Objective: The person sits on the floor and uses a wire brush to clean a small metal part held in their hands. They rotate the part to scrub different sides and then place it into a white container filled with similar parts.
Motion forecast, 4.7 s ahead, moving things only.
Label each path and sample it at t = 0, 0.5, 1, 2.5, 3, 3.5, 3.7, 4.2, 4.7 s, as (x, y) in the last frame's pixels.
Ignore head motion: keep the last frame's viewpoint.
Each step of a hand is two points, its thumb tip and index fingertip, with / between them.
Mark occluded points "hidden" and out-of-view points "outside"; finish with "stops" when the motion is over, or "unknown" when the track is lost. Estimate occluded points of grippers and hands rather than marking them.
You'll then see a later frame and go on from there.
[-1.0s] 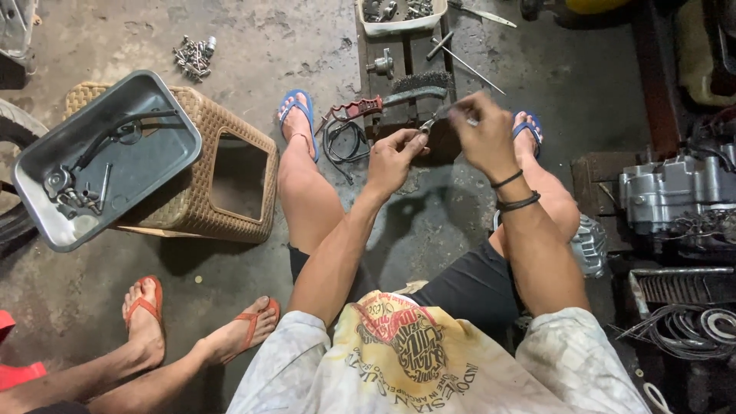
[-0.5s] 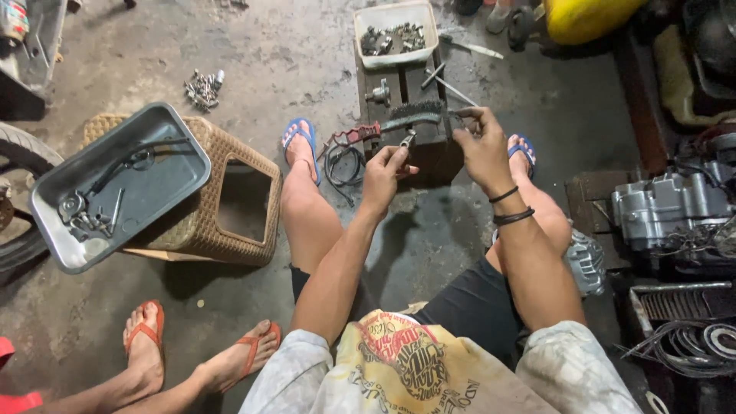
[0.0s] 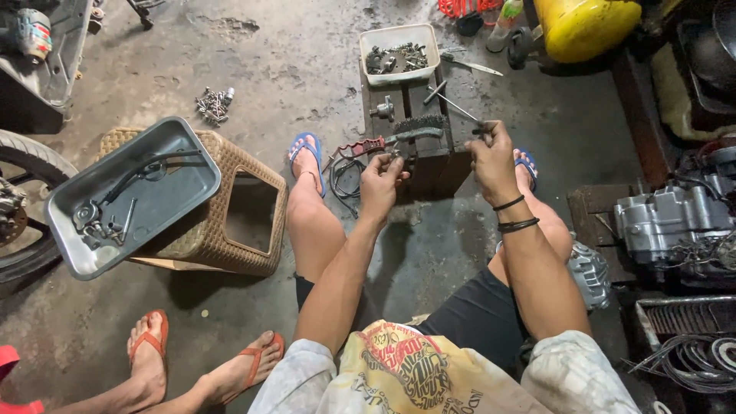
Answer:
small silver metal rocker arm: (394, 154) (426, 169) (420, 162) (409, 156) (417, 162) (421, 162) (420, 163) (409, 157) (410, 166)
small dark wire brush: (482, 132) (451, 150) (451, 150) (440, 150) (445, 157) (449, 152) (448, 153) (433, 159) (447, 147)
left hand: (400, 159)/(399, 159) (429, 178)/(427, 173) (420, 169)/(417, 161) (409, 160)/(404, 155) (410, 163)/(412, 163) (426, 172)/(420, 156) (422, 171)/(418, 157) (412, 163)/(415, 154) (407, 162)/(413, 157)
right hand: (470, 145)/(475, 132) (436, 151)/(437, 146) (435, 153)/(438, 148) (425, 151)/(428, 143) (431, 157)/(433, 146) (436, 149)/(442, 159) (433, 150)/(442, 166) (421, 159)/(429, 180) (442, 158)/(449, 141)

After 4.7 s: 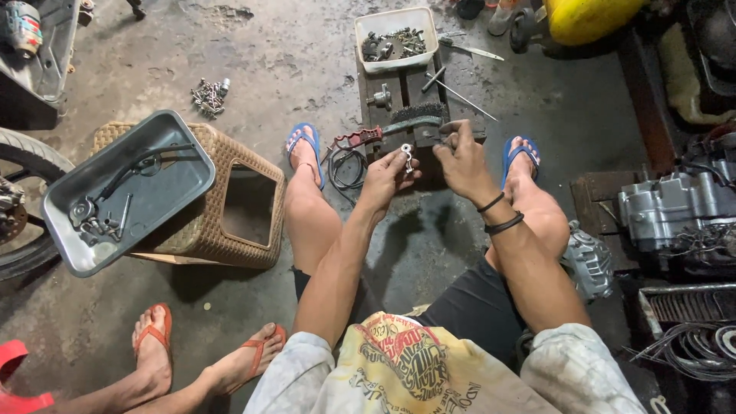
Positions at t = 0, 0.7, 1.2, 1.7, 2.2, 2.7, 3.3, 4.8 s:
small dark wire brush: (445, 137) (432, 142) (433, 140) (434, 139) (430, 142) (437, 139) (436, 138) (429, 145)
right hand: (440, 147)/(447, 130) (430, 145)/(434, 142) (431, 141)/(438, 137) (432, 142)/(437, 139) (428, 145)/(432, 141) (434, 140)/(437, 137) (435, 142)/(441, 137) (424, 147)/(428, 142)

